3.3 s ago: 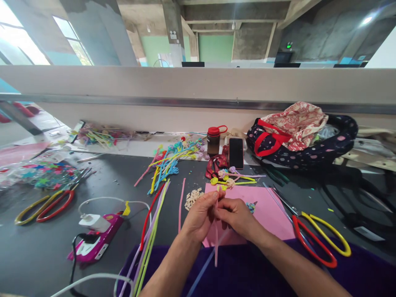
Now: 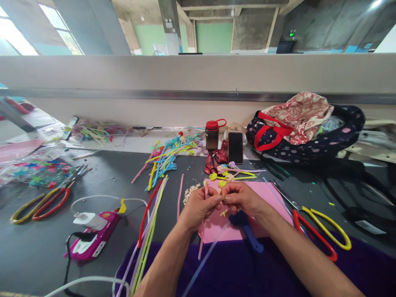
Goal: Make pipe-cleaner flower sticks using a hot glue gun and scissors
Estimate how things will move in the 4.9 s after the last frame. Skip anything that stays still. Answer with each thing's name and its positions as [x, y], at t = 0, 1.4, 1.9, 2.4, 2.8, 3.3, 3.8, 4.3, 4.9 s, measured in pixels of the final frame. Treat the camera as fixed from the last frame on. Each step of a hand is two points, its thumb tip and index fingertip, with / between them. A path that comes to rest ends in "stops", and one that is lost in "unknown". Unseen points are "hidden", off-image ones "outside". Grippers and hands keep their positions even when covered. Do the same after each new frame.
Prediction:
pink pipe-cleaner flower stick: [204, 224] [207, 223] [207, 227] [205, 227] [203, 228] [208, 237] stops
blue hot glue gun: [241, 220] [241, 220] [241, 220] [241, 220] [247, 215] [273, 219] [261, 219] stops
small yellow pipe-cleaner piece: [222, 198] [223, 196] [222, 195] [222, 196] [220, 196] [227, 207] [230, 208] stops
left hand: [223, 196]/[217, 199] [224, 196]/[220, 199] [222, 196]/[218, 199] [224, 197]/[219, 200] [221, 197]/[215, 200] [226, 212]/[223, 210] [229, 214]/[226, 212] stops
right hand: [224, 200]/[224, 200] [226, 194]/[226, 198] [223, 194]/[223, 195] [251, 221]/[257, 213] [253, 224]/[257, 223] [280, 232]/[255, 225] [267, 234]/[246, 233] [267, 232]/[247, 222] [265, 232]/[249, 235]

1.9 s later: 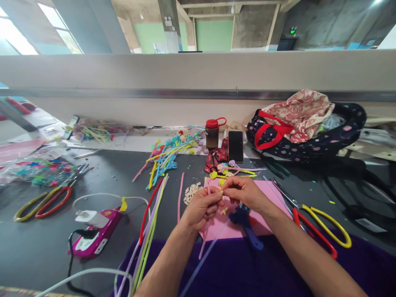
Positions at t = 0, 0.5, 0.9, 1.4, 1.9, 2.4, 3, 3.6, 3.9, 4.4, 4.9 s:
pink pipe-cleaner flower stick: [207, 224] [205, 225] [203, 226] [207, 235] stops
blue hot glue gun: [241, 218] [241, 218] [247, 213] [272, 217] [260, 217] [259, 214] stops
small yellow pipe-cleaner piece: [222, 193] [221, 194] [219, 194] [226, 205] [229, 206] stops
left hand: [222, 194]/[218, 197] [223, 196]/[218, 198] [221, 195]/[215, 198] [225, 210]/[222, 208] [229, 212]/[225, 210] [230, 213]/[226, 214] [230, 214]/[226, 213] [232, 210]/[227, 212] stops
right hand: [223, 193]/[223, 194] [250, 219]/[257, 211] [253, 222]/[256, 221] [279, 230]/[254, 223] [266, 232]/[245, 231] [266, 229]/[246, 220] [264, 229]/[249, 233] stops

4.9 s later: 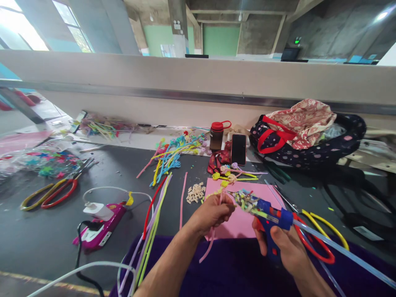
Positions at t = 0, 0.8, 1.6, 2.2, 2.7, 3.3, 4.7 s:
pink pipe-cleaner flower stick: [213, 231] [213, 231] [213, 231] [203, 219] [208, 226] [210, 226] [217, 229]
blue hot glue gun: [265, 213] [264, 212] [261, 213] [245, 212] stops
small yellow pipe-cleaner piece: [235, 206] [235, 206] [234, 206] [221, 192] [228, 199] [234, 205] [238, 205]
left hand: [234, 210]/[231, 211] [234, 209]/[230, 211] [233, 211]/[229, 212] [221, 193]/[216, 196] [229, 202]/[224, 203] [234, 205]/[228, 207] [233, 213]/[238, 229]
right hand: [269, 226]/[254, 231] [268, 225]/[254, 233] [264, 226]/[252, 236] [248, 220]/[253, 217] [250, 222]/[255, 213] [234, 205]/[234, 206] [241, 204]/[241, 206]

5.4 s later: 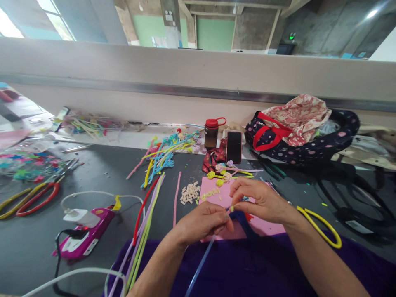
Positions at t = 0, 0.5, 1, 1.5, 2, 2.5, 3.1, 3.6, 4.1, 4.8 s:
pink pipe-cleaner flower stick: [212, 234] [211, 235] [209, 226] [208, 221] [208, 219] [208, 220] [197, 214] [197, 215] [204, 236] [198, 246]
small yellow pipe-cleaner piece: [231, 209] [231, 208] [228, 201] [224, 190] [224, 191] [223, 192] [214, 184] hidden hidden hidden
left hand: [230, 217]/[234, 234] [229, 216]/[233, 233] [226, 205]/[233, 218] [224, 196]/[225, 202] [224, 196]/[226, 201] [223, 198]/[225, 209] [213, 190]/[217, 194] [209, 189]/[206, 190] [219, 197]/[215, 203] [231, 214]/[226, 215]
right hand: [236, 207]/[235, 210] [237, 204]/[237, 208] [241, 192]/[234, 187] [228, 193]/[225, 188] [227, 193]/[224, 194] [227, 195]/[224, 197] [234, 189]/[229, 184] [229, 194]/[225, 194] [226, 193]/[224, 190] [235, 215]/[225, 203]

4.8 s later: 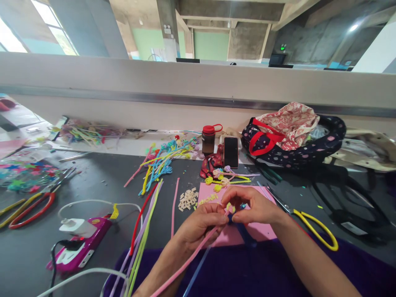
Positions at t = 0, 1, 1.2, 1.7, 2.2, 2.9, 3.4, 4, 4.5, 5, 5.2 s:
pink pipe-cleaner flower stick: [196, 252] [196, 252] [196, 252] [192, 247] [199, 242] [205, 244] [220, 243] [223, 244] stops
blue hot glue gun: [238, 223] [238, 223] [238, 223] [238, 223] [235, 219] [272, 223] [255, 225] [258, 223] [258, 224] stops
left hand: [228, 218]/[224, 220] [229, 218]/[224, 220] [229, 217]/[224, 219] [212, 199]/[208, 205] [211, 196]/[207, 203] [214, 197]/[210, 203] [223, 204]/[219, 210] [227, 206]/[222, 210] stops
right hand: [232, 219]/[223, 208] [227, 216]/[224, 210] [227, 221]/[221, 202] [232, 193]/[229, 186] [239, 237]/[247, 226] [269, 232]/[254, 219] [262, 248]/[245, 237] [264, 243]/[252, 247] [264, 246]/[254, 251] stops

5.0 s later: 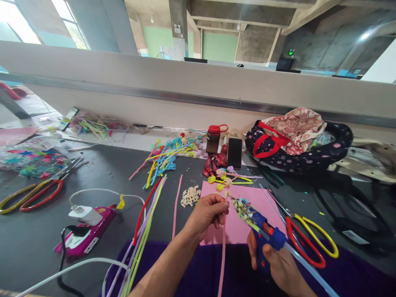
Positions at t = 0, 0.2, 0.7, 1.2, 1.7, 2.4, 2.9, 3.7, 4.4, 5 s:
pink pipe-cleaner flower stick: [224, 243] [224, 243] [223, 243] [216, 236] [205, 232] [201, 237] [210, 234] [207, 232] stops
blue hot glue gun: [258, 223] [258, 223] [261, 222] [272, 216] [247, 226] [238, 225] stops
small yellow pipe-cleaner piece: hidden hidden hidden hidden [218, 218] [219, 217] [222, 199] [219, 196] [221, 197] [224, 199]
left hand: [230, 204]/[225, 208] [229, 203]/[224, 207] [229, 204]/[225, 209] [219, 193]/[216, 200] [210, 189]/[207, 196] [216, 195]/[213, 199] [221, 197]/[219, 202] [222, 195]/[220, 202] [224, 197]/[220, 202] [226, 202]/[223, 205]
right hand: [264, 244]/[252, 250] [264, 245]/[253, 251] [265, 244]/[253, 252] [264, 229]/[263, 225] [247, 237]/[258, 236] [225, 214]/[225, 214] [228, 199]/[226, 203] [223, 197]/[223, 199] [225, 200]/[227, 202] [225, 203]/[227, 204]

